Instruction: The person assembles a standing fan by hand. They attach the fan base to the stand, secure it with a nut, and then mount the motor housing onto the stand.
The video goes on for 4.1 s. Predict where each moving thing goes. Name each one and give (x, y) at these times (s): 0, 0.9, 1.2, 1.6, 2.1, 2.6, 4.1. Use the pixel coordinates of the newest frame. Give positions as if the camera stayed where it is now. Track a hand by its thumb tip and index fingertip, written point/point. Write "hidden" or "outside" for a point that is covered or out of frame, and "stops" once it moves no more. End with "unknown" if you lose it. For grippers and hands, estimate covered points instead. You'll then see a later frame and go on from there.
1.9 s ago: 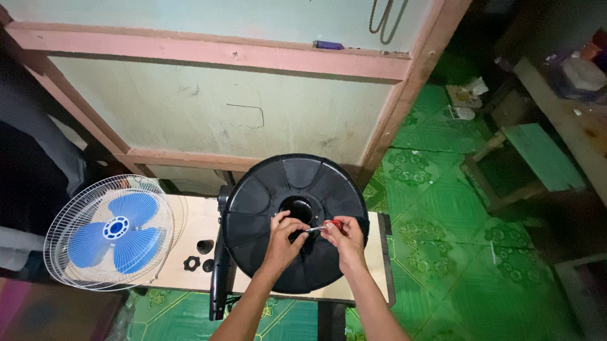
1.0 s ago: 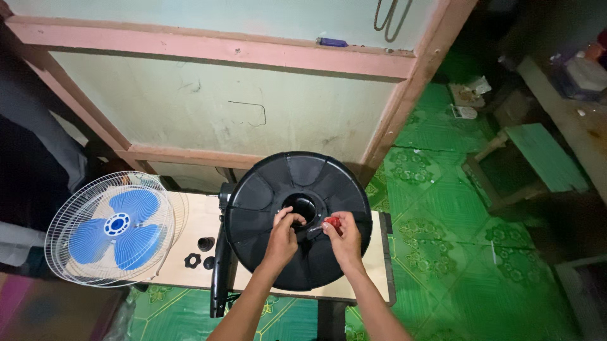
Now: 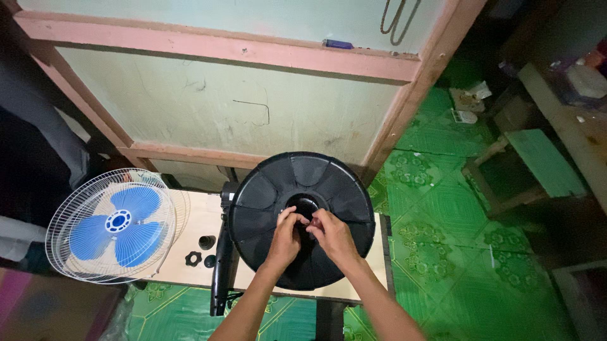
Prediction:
left hand: (295, 229)/(304, 220) (315, 237)/(309, 221) (314, 234)/(312, 220) (315, 231)/(313, 222) (306, 236)/(312, 219) (317, 234)/(313, 221) (319, 235)/(314, 221)

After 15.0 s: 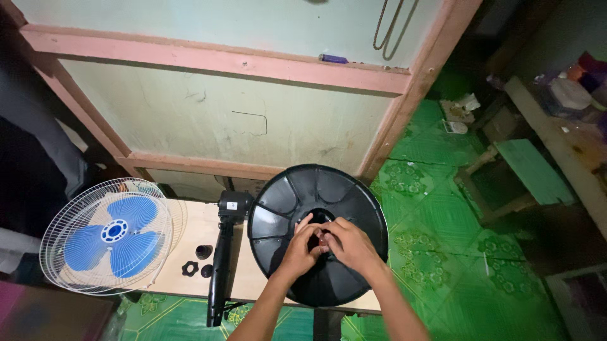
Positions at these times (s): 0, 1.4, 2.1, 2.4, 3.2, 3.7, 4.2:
left hand: (327, 250)/(321, 233) (312, 249)/(324, 233) (324, 254)/(327, 237) (329, 252)/(327, 240) (326, 249)/(322, 237) (318, 246)/(319, 233) (308, 248)/(319, 236)
right hand: (326, 236)/(322, 228) (325, 246)/(319, 229) (325, 246)/(333, 239) (324, 245)/(334, 241) (324, 246)/(319, 232) (325, 242)/(314, 227) (322, 245)/(325, 236)

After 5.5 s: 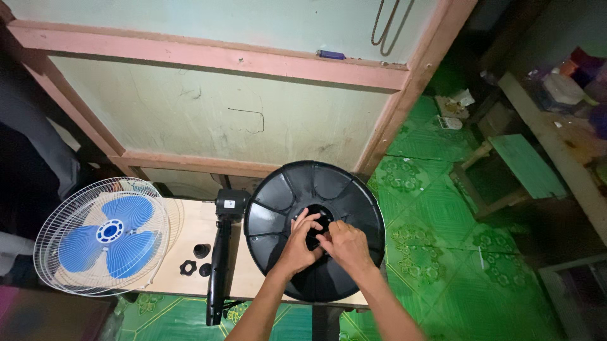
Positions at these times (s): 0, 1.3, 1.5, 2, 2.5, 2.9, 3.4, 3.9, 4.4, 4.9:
right hand: (320, 238)/(332, 236) (325, 241)/(322, 235) (325, 242)/(323, 232) (321, 243)/(326, 235) (320, 242)/(330, 237) (318, 242)/(329, 236) (326, 243)/(317, 232) (323, 244)/(326, 234) (320, 242)/(329, 236) (322, 242)/(333, 237)

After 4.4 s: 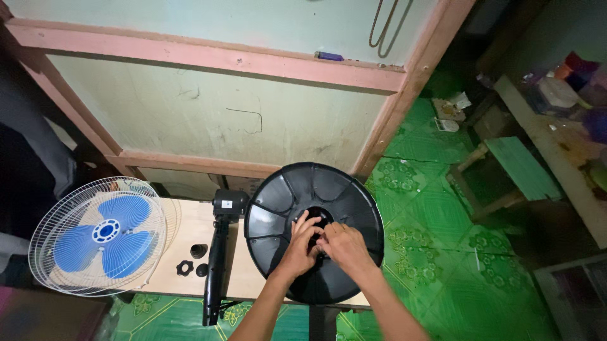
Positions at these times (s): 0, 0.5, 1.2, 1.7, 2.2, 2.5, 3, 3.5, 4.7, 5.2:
round black fan base: (314, 230) (315, 231) (314, 231) (311, 230) (301, 228) (299, 229) (307, 230) (311, 229) (315, 231) (309, 233)
red-handled screwdriver: (322, 240) (326, 240) (326, 239) (337, 237) (372, 245) (385, 255) (379, 269) (374, 275) (361, 283) hidden
left hand: (321, 249)/(323, 235) (320, 249)/(325, 239) (325, 252)/(324, 234) (320, 252)/(321, 232) (309, 241)/(309, 234) (308, 241)/(309, 234) (319, 243)/(320, 236) (322, 243)/(322, 236) (325, 245)/(324, 239) (318, 246)/(319, 240)
right hand: (319, 243)/(328, 237) (321, 242)/(332, 237) (320, 242)/(327, 235) (339, 233)/(338, 228) (381, 237)/(376, 232) (392, 247)/(389, 243) (374, 265)/(379, 260) (369, 275)/(377, 271) (357, 283)/(366, 281) (354, 284)/(357, 271)

